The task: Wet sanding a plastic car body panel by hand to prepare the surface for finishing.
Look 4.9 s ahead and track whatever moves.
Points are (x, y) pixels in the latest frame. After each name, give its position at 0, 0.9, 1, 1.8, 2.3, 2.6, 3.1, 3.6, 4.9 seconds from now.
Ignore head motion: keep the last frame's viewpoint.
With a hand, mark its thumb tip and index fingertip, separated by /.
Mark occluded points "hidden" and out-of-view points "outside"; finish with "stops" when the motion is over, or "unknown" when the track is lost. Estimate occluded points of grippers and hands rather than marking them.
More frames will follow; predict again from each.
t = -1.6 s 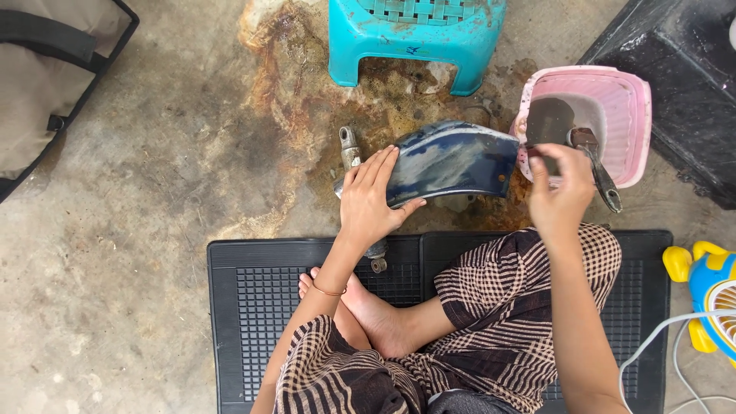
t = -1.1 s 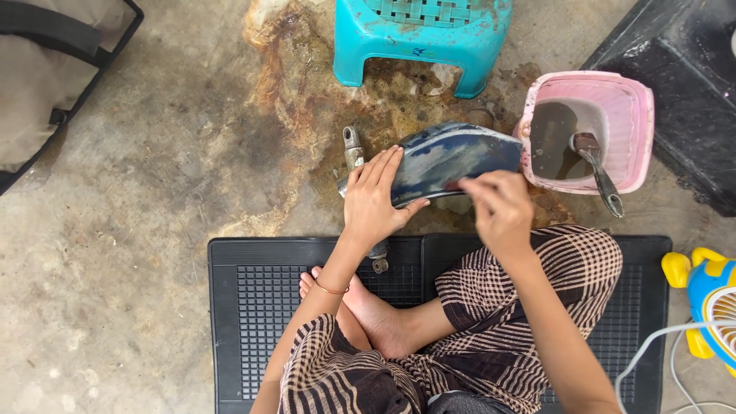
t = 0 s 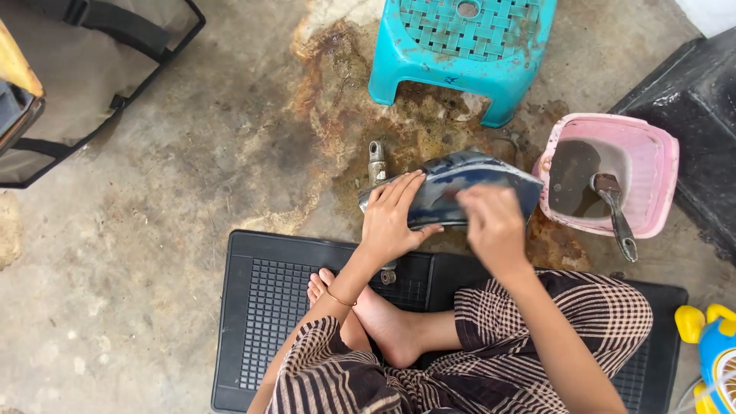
folded reddish-brown sandpaper: (461, 195) (452, 175) (426, 199) (504, 190) (444, 215) (429, 211) (469, 182) (449, 186) (519, 206)
left hand: (441, 229)/(424, 175) (439, 232)/(412, 165) (430, 232)/(411, 166) (438, 232)/(424, 177) stops
right hand: (467, 198)/(460, 202) (462, 182)/(458, 182) (433, 204)/(426, 205) (512, 194)/(506, 199) (457, 223)/(449, 222) (443, 218)/(435, 217) (477, 185)/(469, 190) (467, 190)/(455, 189) (521, 211)/(527, 208)

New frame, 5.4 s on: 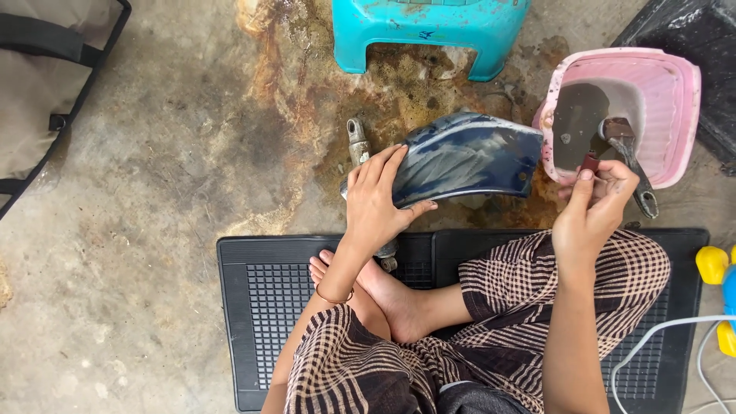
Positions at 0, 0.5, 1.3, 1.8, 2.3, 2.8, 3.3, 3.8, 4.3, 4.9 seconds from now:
dark blue curved plastic body panel: (454, 159) (456, 155) (448, 121) (446, 129) (460, 131) (433, 158) (434, 170) (415, 179) (413, 188) (434, 163)
folded reddish-brown sandpaper: (590, 164) (532, 181) (544, 117) (550, 118) (568, 111) (506, 92) (486, 91) (462, 100) (519, 145) (514, 164)
left hand: (435, 203)/(404, 148) (427, 203)/(400, 150) (413, 204)/(384, 155) (362, 173)/(373, 176) (388, 211)/(377, 177) (419, 255)/(388, 208) (442, 135)/(412, 81) (426, 101)/(401, 111) (401, 109)/(378, 126) (380, 116)/(364, 146)
right hand: (592, 172)/(597, 168) (517, 163)/(517, 168) (525, 105)/(538, 106) (531, 113)/(536, 111) (550, 97)/(549, 92) (482, 101)/(482, 100) (464, 106)/(467, 110) (445, 114)/(441, 115) (528, 140)/(516, 112) (508, 155)/(511, 144)

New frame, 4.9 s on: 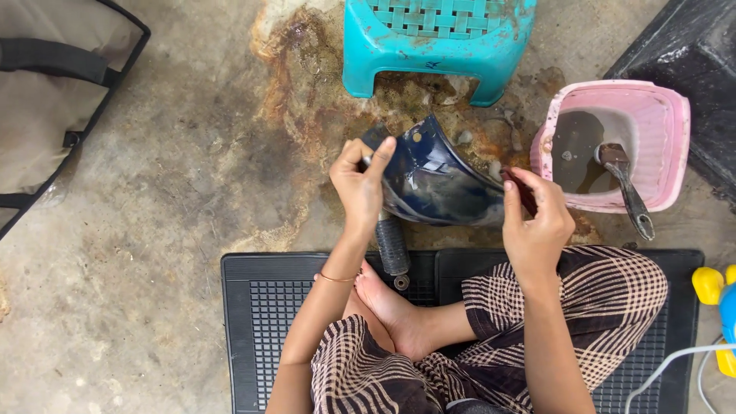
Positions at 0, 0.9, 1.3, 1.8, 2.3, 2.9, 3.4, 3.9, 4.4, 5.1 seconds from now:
dark blue curved plastic body panel: (443, 187) (453, 204) (452, 212) (454, 214) (464, 210) (483, 189) (476, 179) (473, 178) (475, 174) (470, 183)
folded reddish-brown sandpaper: (519, 190) (497, 193) (492, 197) (493, 199) (495, 199) (511, 193) (478, 196) (486, 193) (481, 190) (500, 184)
left hand: (391, 142)/(375, 169) (401, 205)/(402, 237) (392, 215)/(390, 246) (406, 199)/(398, 201) (412, 211)/(415, 236) (441, 206)/(435, 207) (428, 198)/(430, 222) (428, 196)/(427, 224) (427, 195)/(428, 223) (422, 186)/(430, 212)
right hand: (513, 181)/(516, 171) (494, 188)/(498, 179) (487, 193)/(491, 185) (488, 196)/(493, 187) (492, 198)/(494, 183) (506, 188)/(509, 181) (473, 196)/(472, 197) (479, 183)/(479, 185) (474, 185)/(475, 185) (482, 173)/(487, 168)

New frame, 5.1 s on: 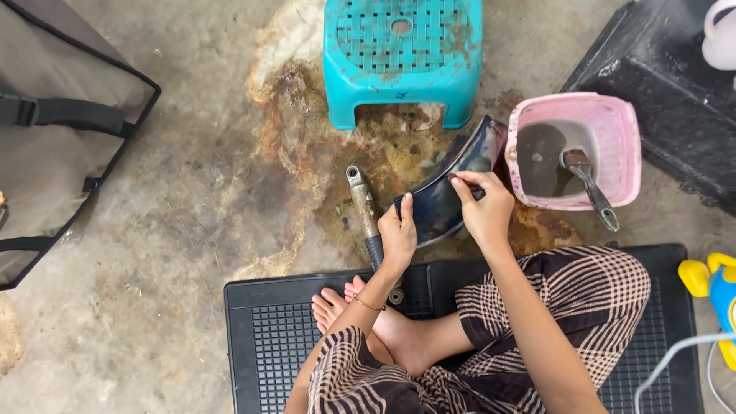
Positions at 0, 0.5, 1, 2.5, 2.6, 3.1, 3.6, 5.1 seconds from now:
dark blue curved plastic body panel: (446, 193) (382, 188) (338, 178) (407, 191) (408, 191) (409, 197) (409, 190) (417, 190)
folded reddish-brown sandpaper: (469, 189) (476, 195) (388, 238) (461, 227) (467, 227) (472, 194) (544, 159) (391, 235)
metal shock absorber with black boot: (373, 233) (373, 233) (371, 232) (424, 232) (425, 234) (347, 234) stops
left hand: (403, 199)/(413, 223) (328, 183)/(343, 205) (271, 204)/(292, 206) (342, 200)/(359, 211) (347, 203)/(364, 213) (354, 211)/(373, 218) (365, 200)/(365, 223) (371, 212)/(391, 241)
right hand: (452, 180)/(456, 175) (451, 194)/(469, 179) (369, 261)/(392, 236) (442, 245)/(452, 211) (448, 243)/(461, 211) (472, 198)/(474, 181) (550, 165)/(551, 156) (397, 238)/(391, 234)

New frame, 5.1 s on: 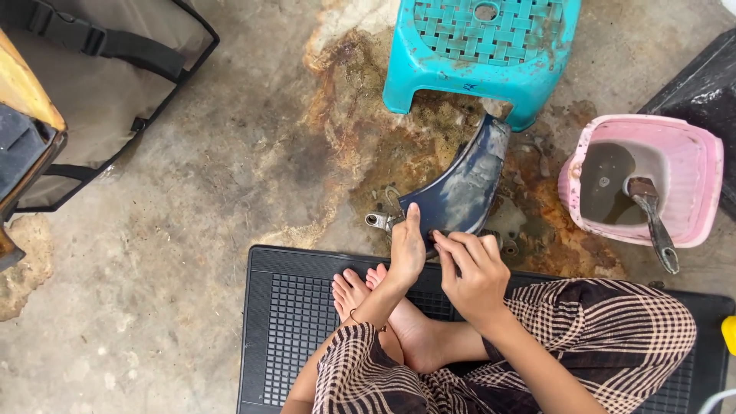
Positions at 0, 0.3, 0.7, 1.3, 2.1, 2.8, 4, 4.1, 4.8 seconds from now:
folded reddish-brown sandpaper: (435, 237) (439, 236) (443, 236) (466, 229) (447, 244) (442, 242) (433, 246) (436, 234) (446, 231)
right hand: (440, 241)/(435, 236) (443, 241)/(441, 237) (441, 243)/(440, 248) (468, 228)/(466, 230) (455, 248)/(453, 252) (447, 247)/(448, 254) (436, 245)/(436, 246) (441, 234)/(440, 242) (449, 229)/(450, 235)

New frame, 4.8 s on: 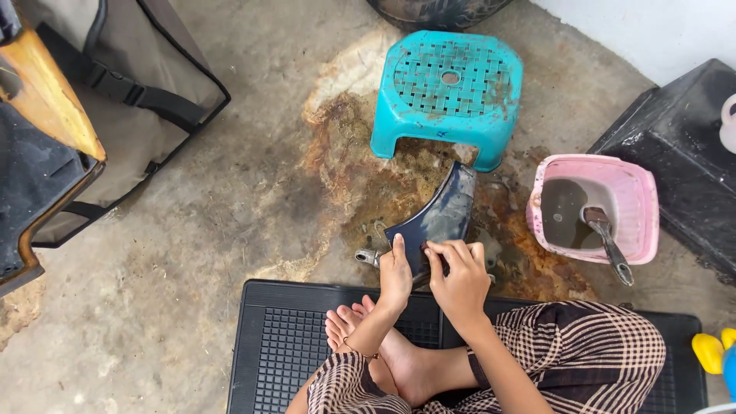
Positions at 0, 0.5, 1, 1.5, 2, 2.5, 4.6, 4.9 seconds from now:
dark blue curved plastic body panel: (439, 221) (442, 225) (436, 224) (440, 219) (433, 228) (434, 234) (427, 233) (426, 233)
folded reddish-brown sandpaper: (427, 247) (418, 272) (438, 246) (419, 263) (441, 262) (489, 250) stops
pale pink mug with a spoon: (729, 127) (729, 127) (729, 127) (729, 127) (729, 127) (729, 127) outside outside
left hand: (395, 241)/(415, 268) (398, 237)/(399, 270) (396, 239)/(396, 270) (400, 236)/(399, 267) (394, 242)/(392, 275) (394, 245)/(391, 273) (385, 245)/(378, 269) (385, 244)/(381, 268)
right hand: (429, 246)/(430, 251) (421, 274)/(420, 266) (442, 251)/(444, 244) (425, 276)/(415, 255) (448, 273)/(447, 260) (518, 240)/(553, 210) outside outside

